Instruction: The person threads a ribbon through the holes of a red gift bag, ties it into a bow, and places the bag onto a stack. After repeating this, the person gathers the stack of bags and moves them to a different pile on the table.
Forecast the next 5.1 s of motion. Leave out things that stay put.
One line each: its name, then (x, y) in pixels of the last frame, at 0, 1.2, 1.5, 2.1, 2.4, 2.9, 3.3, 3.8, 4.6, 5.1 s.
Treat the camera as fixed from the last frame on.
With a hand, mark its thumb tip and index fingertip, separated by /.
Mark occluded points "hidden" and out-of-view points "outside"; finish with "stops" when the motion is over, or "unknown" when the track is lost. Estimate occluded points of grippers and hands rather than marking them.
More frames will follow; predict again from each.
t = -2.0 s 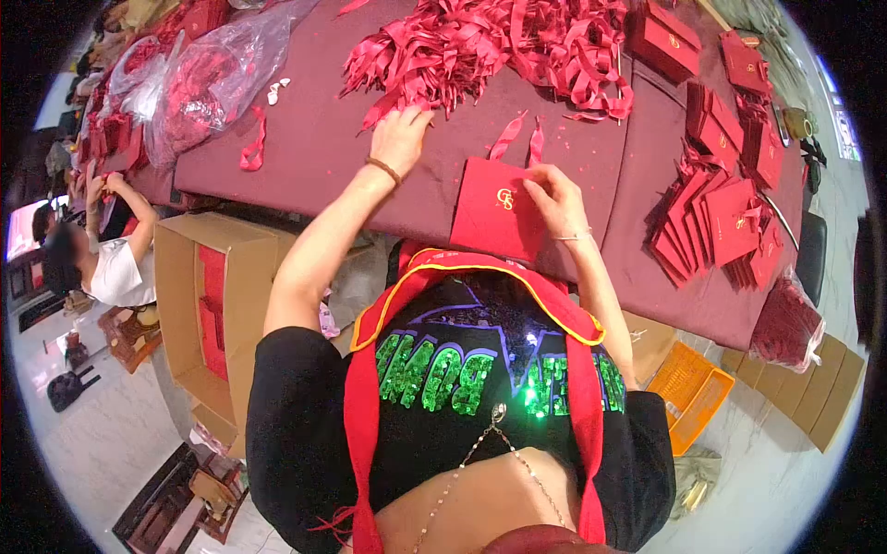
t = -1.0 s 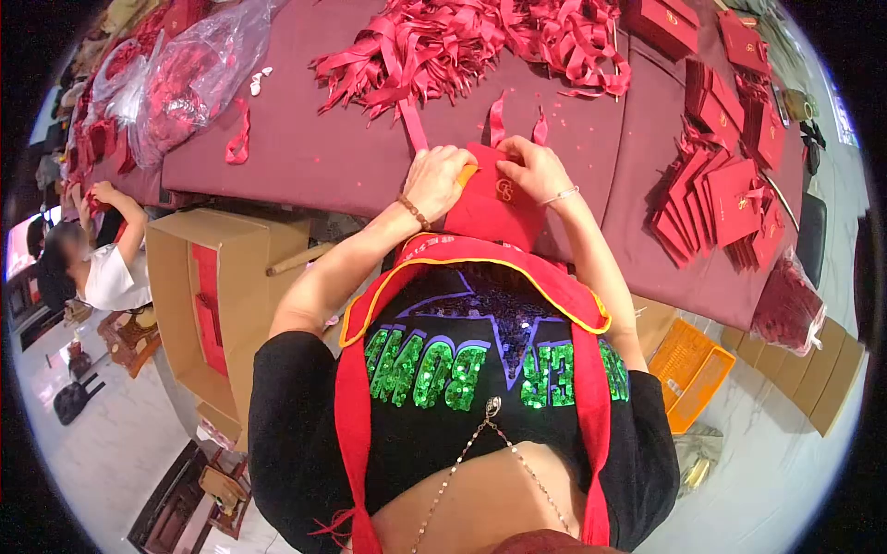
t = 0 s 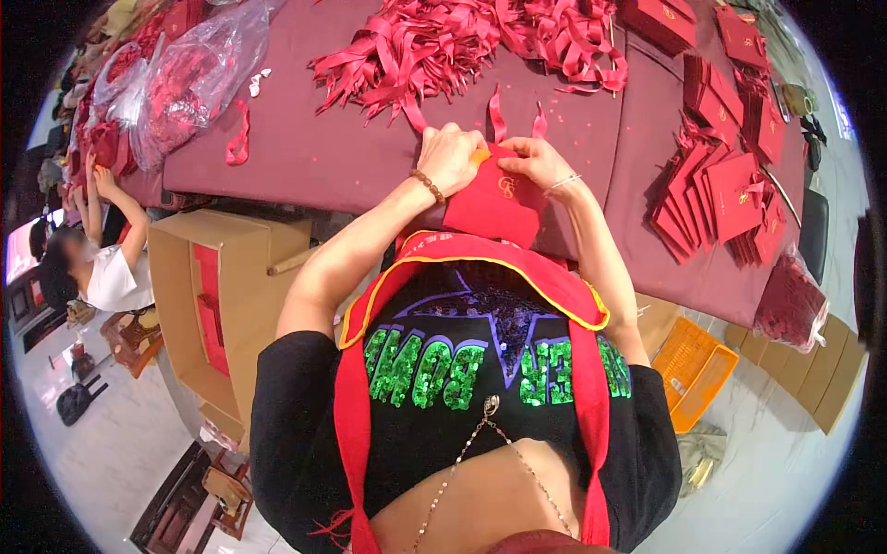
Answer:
red satin ribbon: (414, 118) (423, 121) (427, 124) (472, 160) (462, 161) (475, 165) (462, 164) (423, 163) (435, 170) (441, 173)
left hand: (484, 153)/(478, 152) (482, 158)/(480, 152) (490, 160)/(491, 151) (493, 142)/(487, 144) (478, 156)/(461, 150) (504, 128)/(502, 130) (464, 179)/(477, 112) (358, 182)/(369, 159) (496, 171)/(490, 163) (509, 175)/(518, 159)
right hand: (500, 164)/(493, 155) (499, 164)/(496, 148) (501, 162)/(499, 146) (498, 173)/(501, 156) (494, 176)/(494, 162) (494, 183)/(494, 168) (513, 173)/(513, 150) (523, 175)/(531, 153) (538, 182)/(542, 161) (539, 172)/(545, 166)

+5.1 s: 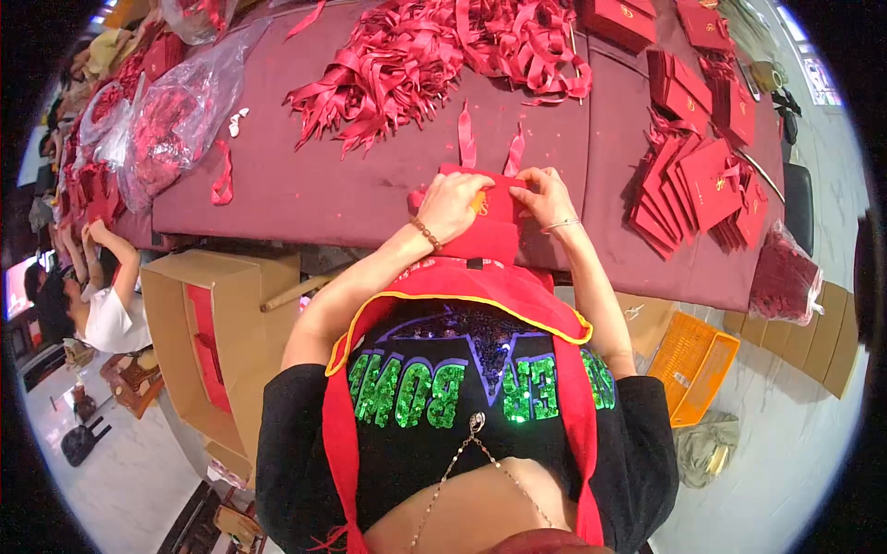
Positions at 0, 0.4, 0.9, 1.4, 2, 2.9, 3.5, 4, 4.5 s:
red satin ribbon: (417, 199) (426, 198) (427, 195) (428, 195) (431, 190) (414, 185) (445, 203) stops
left hand: (482, 194)/(490, 178) (488, 198)/(491, 187) (497, 195)/(493, 190) (501, 192)/(492, 188) (498, 197)/(496, 192) (497, 199)/(488, 177) (499, 187)/(494, 193) (505, 160)/(505, 168) (503, 165)/(495, 169)
right hand: (513, 188)/(518, 181) (514, 190)/(513, 184) (512, 196)/(513, 190) (516, 192)/(513, 188) (515, 197)/(511, 189) (507, 208)/(511, 189) (499, 207)/(511, 197) stops

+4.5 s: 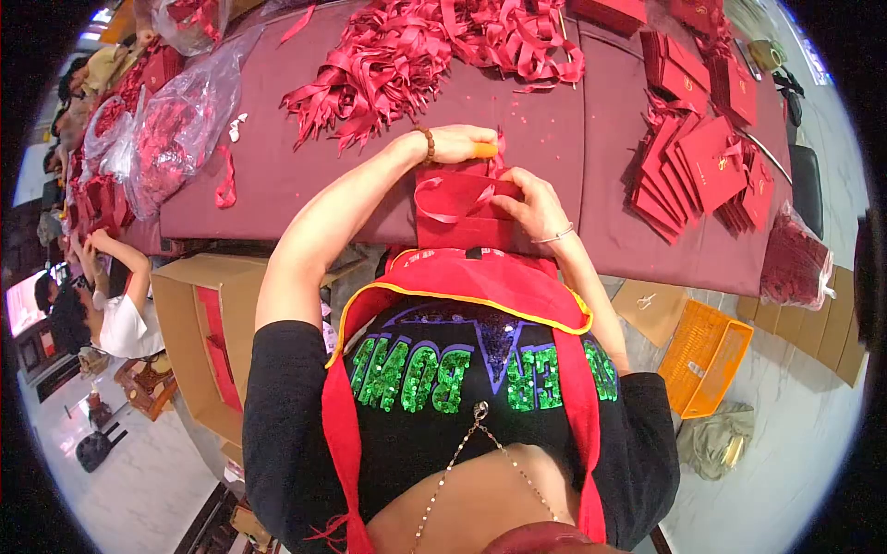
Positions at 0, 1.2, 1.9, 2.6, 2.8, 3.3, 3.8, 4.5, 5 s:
red gift bag with gold logo: (466, 209) (475, 164) (703, 148) (729, 141) (712, 140) (707, 142) (682, 137) (708, 101) (689, 134)
stack of red gift bags with ribbon handles: (687, 172) (687, 172) (687, 172) (687, 172) (687, 172) (687, 172) (689, 178) (727, 181) (685, 169)
left hand: (496, 153)/(488, 158) (458, 160)/(468, 136) (478, 187)/(485, 177) (467, 199)/(477, 191) (475, 187)/(485, 181) (696, 131)/(676, 98) (661, 115)/(660, 105) (678, 91)/(678, 77) (673, 124)/(668, 110)
right hand: (497, 199)/(502, 185) (499, 165)/(517, 142) (723, 172)/(730, 174) (742, 163)/(737, 159) (726, 161)/(719, 156) (729, 162)/(723, 159) (720, 171)/(719, 173) (738, 208)/(738, 198) (685, 185)/(695, 184)

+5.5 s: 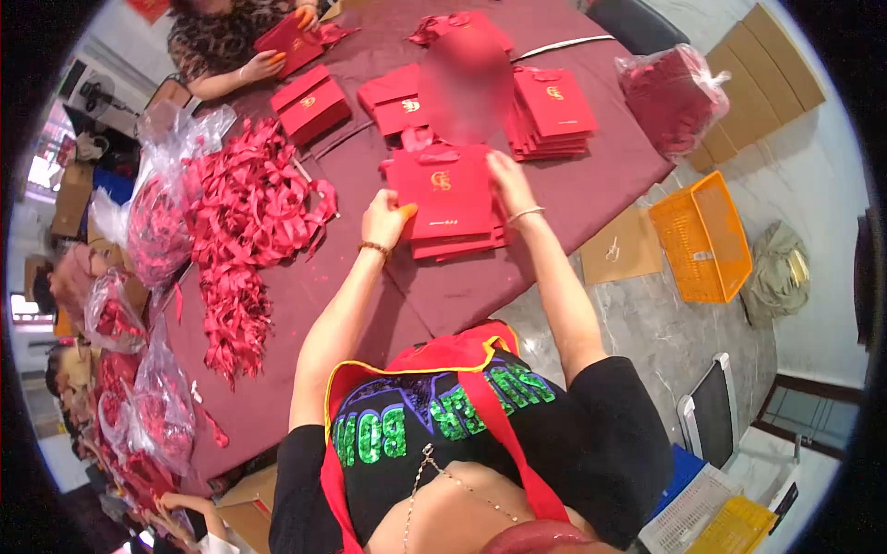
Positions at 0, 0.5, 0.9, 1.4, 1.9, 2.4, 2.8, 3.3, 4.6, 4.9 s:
red gift bag with gold logo: (443, 193) (459, 207) (480, 230) hidden hidden hidden hidden hidden hidden hidden
stack of red gift bags with ribbon handles: (449, 205) (459, 211) (479, 226) (425, 203) (445, 226) (445, 223) (458, 218) (452, 217) (455, 203) (448, 201)
left hand: (413, 207)/(396, 201) (427, 185)/(404, 182) (456, 208)/(426, 199) (348, 218)/(356, 205) (403, 195)/(426, 185) (408, 232)/(396, 169) (440, 244)/(435, 182) (437, 251)/(401, 170) (437, 218)/(407, 155) (410, 221)/(381, 177)
right hand: (486, 157)/(486, 149) (472, 190)/(488, 165) (488, 223)/(506, 199) (459, 222)/(448, 152) (438, 253)/(420, 178) (441, 245)/(428, 165) (496, 210)/(505, 152) (506, 183)/(514, 152) (476, 228)/(493, 184) (476, 225)/(498, 170)

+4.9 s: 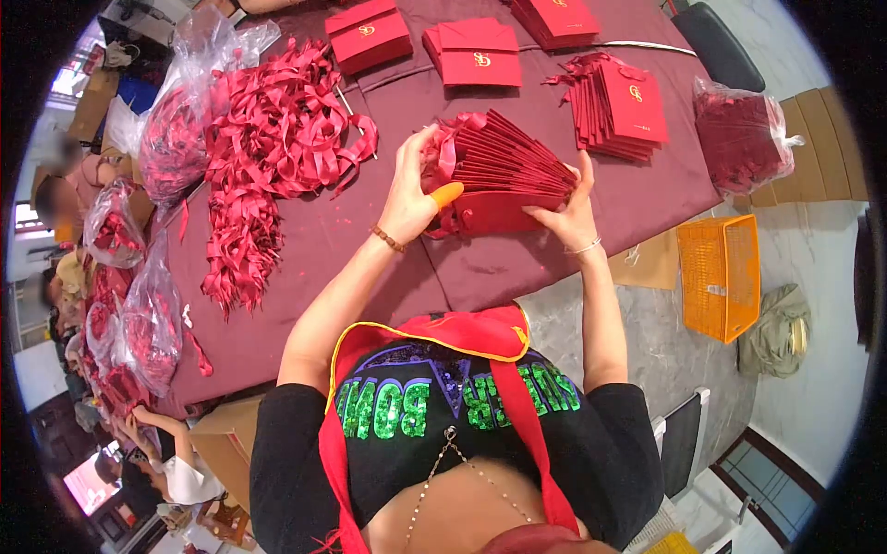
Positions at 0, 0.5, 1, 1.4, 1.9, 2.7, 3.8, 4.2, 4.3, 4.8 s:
stack of red gift bags with ribbon handles: (504, 173) (501, 173) (500, 172) (500, 175) (500, 175) (496, 172) (494, 181) (486, 191) (488, 194) (544, 138)
left hand: (463, 187)/(442, 131) (413, 172)/(414, 156) (448, 170)/(450, 160) (437, 196)/(462, 185) (453, 207)/(465, 183) (489, 231)/(479, 226) (456, 119)/(482, 112) (468, 119)/(503, 125) (464, 121)/(503, 137) (472, 143)/(455, 108)
right hand: (530, 208)/(568, 157) (535, 209)/(547, 170) (534, 208)/(551, 167) (533, 208)/(551, 165) (531, 207)/(551, 163) (526, 213)/(542, 176) (528, 218)/(546, 153) (507, 222)/(527, 157) (508, 224)/(531, 157) (563, 151)/(560, 142)

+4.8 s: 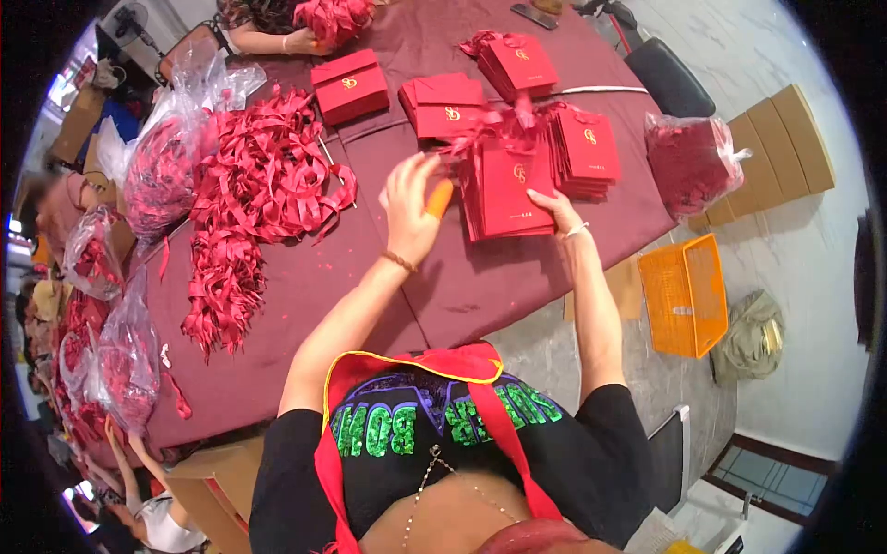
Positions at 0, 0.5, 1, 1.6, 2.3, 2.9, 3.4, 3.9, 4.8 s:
stack of red gift bags with ribbon handles: (509, 184) (521, 181) (542, 175) stops
stack of flat red gift bags without ribbons: (445, 108) (445, 108) (445, 108) (446, 107) (427, 122) (325, 302) (298, 316) (297, 320) (279, 324)
left hand: (449, 191)/(434, 160) (512, 201)/(477, 169) (492, 166)/(481, 147) (443, 117)/(403, 128) (419, 143)/(397, 137) (300, 304)/(297, 295) (265, 315)/(274, 294) (237, 288)/(231, 269) (140, 215)/(146, 201)
right hand: (527, 195)/(523, 187) (535, 191)/(536, 187) (559, 183)/(566, 179) (577, 185)/(577, 185) (592, 227)/(595, 219) (348, 314)/(350, 268) (324, 329)/(328, 285) (316, 340)/(327, 298) (289, 298)/(287, 270)

